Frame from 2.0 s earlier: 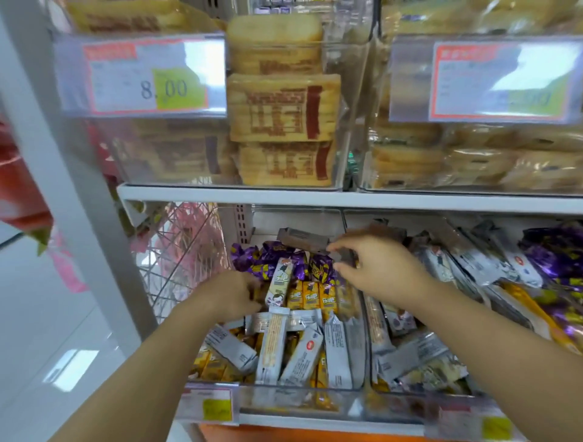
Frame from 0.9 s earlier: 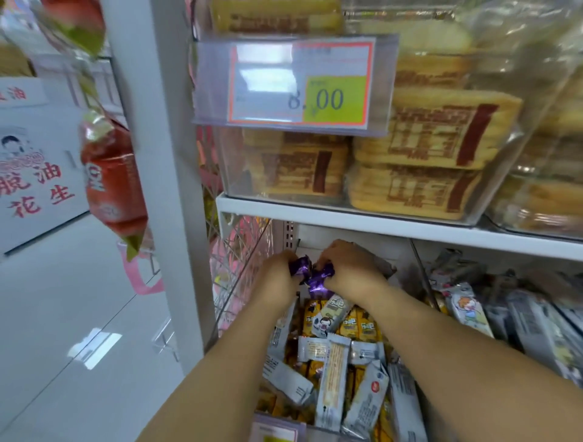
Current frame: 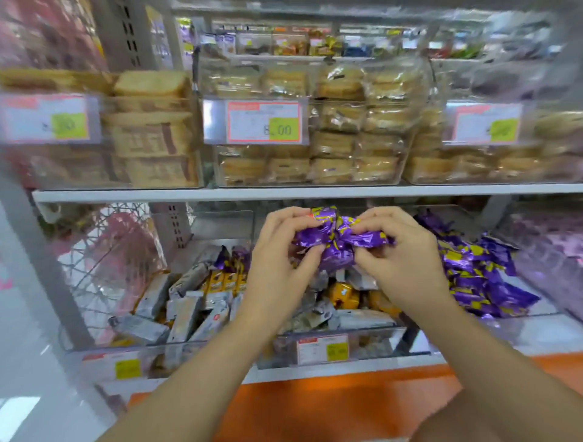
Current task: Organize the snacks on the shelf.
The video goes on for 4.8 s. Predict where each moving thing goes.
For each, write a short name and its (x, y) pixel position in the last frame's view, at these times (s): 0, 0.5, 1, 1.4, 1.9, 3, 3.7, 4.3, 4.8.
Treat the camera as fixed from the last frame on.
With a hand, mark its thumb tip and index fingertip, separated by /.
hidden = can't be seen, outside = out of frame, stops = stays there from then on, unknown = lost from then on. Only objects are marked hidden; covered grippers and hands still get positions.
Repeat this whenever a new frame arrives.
bunch of purple candies: (337, 237) (462, 234) (434, 247) hidden hidden hidden hidden hidden hidden
small bunch of purple candies: (239, 256) (239, 256) (239, 256) (239, 256) (239, 256) (221, 231) (440, 237) hidden hidden
left hand: (322, 243)/(323, 219) (425, 230)/(425, 216) (420, 250)/(421, 232) (295, 245)/(301, 237) (223, 259)/(224, 255) (227, 245)/(225, 222) (355, 268)/(366, 256) (401, 260)/(410, 257) (353, 268)/(368, 261)
right hand: (358, 249)/(345, 231) (505, 249)/(500, 232) (449, 250)/(448, 228) (296, 240)/(288, 233) (253, 249)/(244, 241) (250, 241)/(242, 226) (426, 241)/(454, 208) (479, 271)/(481, 247) (402, 261)/(389, 250)

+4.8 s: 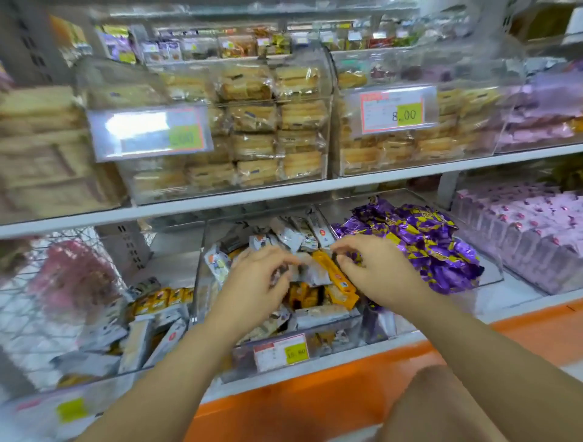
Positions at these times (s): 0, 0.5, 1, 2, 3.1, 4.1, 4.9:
orange snack bar: (334, 274) (334, 274) (334, 274) (334, 274) (331, 277) (150, 295) (160, 279)
bunch of white snack bars: (137, 344) (137, 344) (137, 344) (137, 344) (137, 344) (137, 344) (163, 330)
left hand: (291, 269)/(305, 259) (92, 326)/(105, 311) (84, 371)/(112, 322) (130, 340)/(132, 313) (243, 293)/(251, 268) (150, 296)/(154, 280) (181, 352)/(190, 300)
right hand: (338, 254)/(327, 245) (134, 318)/(124, 304) (137, 374)/(122, 346) (197, 316)/(180, 252) (323, 297)/(313, 254) (252, 273)/(251, 260) (196, 323)/(187, 262)

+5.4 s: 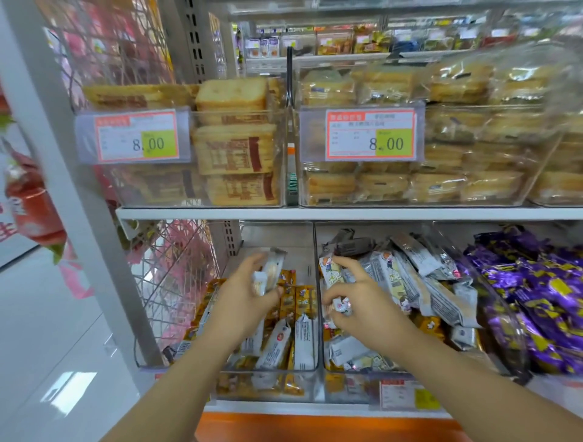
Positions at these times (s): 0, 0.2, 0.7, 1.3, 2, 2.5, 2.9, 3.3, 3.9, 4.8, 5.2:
bunch of white snack bars: (267, 278) (287, 262) (378, 255) (359, 263) hidden hidden hidden hidden hidden hidden hidden
orange snack bar: hidden hidden (427, 327) (427, 327) (443, 293) (440, 308) (457, 279) (440, 302) (430, 304) (271, 310) hidden
bunch of orange snack bars: hidden hidden hidden hidden hidden hidden (392, 302) (389, 300) (377, 255) (251, 273) (262, 279)
left hand: (282, 283)/(267, 247) (310, 260)/(293, 232) (410, 252)/(377, 247) (392, 353)/(387, 290) (377, 311)/(381, 290) (399, 316)/(388, 280) (401, 317)/(385, 285) (391, 314)/(380, 294) (389, 272)/(379, 245) (244, 278)/(238, 259) (275, 295)/(285, 279)
right hand: (328, 308)/(320, 307) (346, 298)/(332, 294) (463, 290)/(460, 259) (444, 266)/(434, 249) (436, 305)/(428, 279) (427, 314)/(414, 274) (447, 281)/(460, 258) (420, 305)/(434, 278) (410, 311)/(430, 294) (296, 291)/(283, 265) (341, 290)/(322, 283)

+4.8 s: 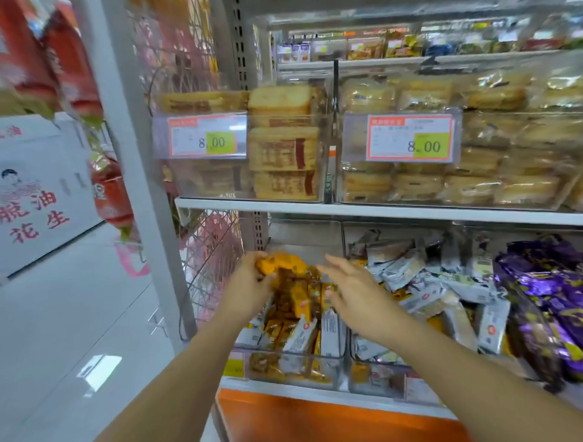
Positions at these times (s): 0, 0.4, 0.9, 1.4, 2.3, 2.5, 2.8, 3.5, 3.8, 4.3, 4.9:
white snack bar: hidden hidden (383, 338) (424, 274) (381, 280) hidden hidden hidden hidden hidden hidden
orange snack bar: hidden hidden hidden hidden (370, 259) (370, 259) (380, 263) (371, 246) (296, 257) hidden hidden
orange snack bar: hidden hidden hidden hidden hidden (387, 286) (387, 286) (399, 264) (327, 263) hidden hidden
orange snack bar: hidden hidden hidden hidden hidden hidden hidden hidden hidden (383, 283) (387, 255)
left hand: (276, 269)/(270, 251) (304, 286)/(314, 272) (367, 304)/(375, 291) (358, 293)/(369, 282) (358, 292)/(368, 280) (356, 288)/(365, 278) (361, 270)/(367, 258) (365, 248)/(364, 234) (296, 266)/(296, 246) (328, 279)/(341, 268) (343, 276)/(349, 245)
right hand: (325, 284)/(313, 258) (368, 284)/(350, 277) (382, 346)/(353, 292) (419, 283)/(421, 233) (367, 277)/(352, 258) (398, 276)/(393, 279) (415, 280)/(401, 274) (399, 255)/(396, 242) (330, 279)/(319, 245) (392, 277)/(385, 275) (380, 252)/(390, 257)

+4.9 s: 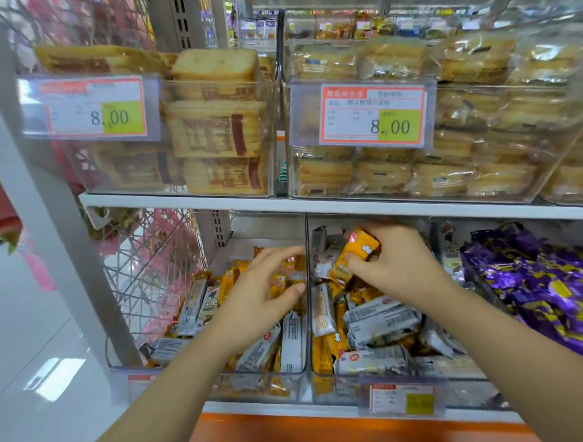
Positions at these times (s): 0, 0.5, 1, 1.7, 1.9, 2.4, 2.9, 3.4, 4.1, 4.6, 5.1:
orange snack bar: (353, 256) (260, 280) (248, 282) hidden hidden hidden hidden hidden hidden hidden hidden
orange snack bar: (339, 333) (335, 339) (296, 338) (287, 333) stops
white snack bar: (322, 309) (322, 309) (322, 309) (322, 309) (322, 309) (337, 288) (340, 278) hidden hidden hidden hidden
orange snack bar: (322, 355) (322, 355) (322, 355) (322, 355) (322, 355) (322, 355) (322, 347) (320, 312) (243, 297) stops
bunch of white snack bars: (258, 351) (258, 351) (258, 351) (258, 351) (258, 351) (258, 351) (258, 351) (258, 351) (276, 347) (288, 344) (289, 333)
left hand: (304, 280)/(311, 246) (265, 282)/(258, 256) (307, 308)/(323, 300) (267, 293)/(272, 263) (259, 304)/(271, 285) (265, 297)/(278, 282) (256, 298)/(269, 283) (245, 298)/(256, 283) (283, 356)/(283, 348) (298, 363)/(301, 331) (296, 367)/(290, 332)
right hand: (345, 252)/(356, 257) (331, 344)/(332, 318) (335, 316)/(338, 325) (314, 307)/(305, 308) (312, 338)/(312, 308) (366, 302)/(351, 300) (309, 350)/(317, 317) (313, 305)/(310, 275) (287, 290)/(268, 268) (353, 295)/(338, 297) (331, 309)/(310, 291)

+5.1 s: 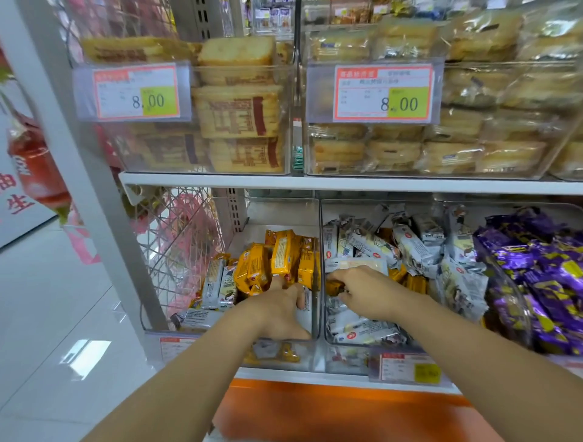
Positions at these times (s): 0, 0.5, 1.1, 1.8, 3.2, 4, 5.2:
bunch of white snack bars: (302, 308) (291, 312) (292, 299) (246, 257) (488, 282) (423, 255) hidden
orange snack bar: (333, 287) (331, 285) (335, 283) (286, 326) hidden hidden hidden
orange snack bar: hidden hidden hidden (410, 292) (410, 292) (410, 292) (291, 243)
orange snack bar: hidden hidden hidden (423, 302) (423, 302) (423, 302) (320, 241)
left hand: (310, 337)/(304, 306) (290, 322)/(301, 314) (294, 313)/(289, 293) (246, 257)/(245, 234) (382, 274)/(399, 273) (384, 249)/(394, 234) (298, 240)/(301, 226)
right hand: (343, 286)/(323, 270) (350, 284)/(335, 279) (335, 285)/(332, 287) (304, 285)/(293, 283) (475, 294)/(464, 286) (428, 246)/(411, 235) (328, 250)/(324, 227)

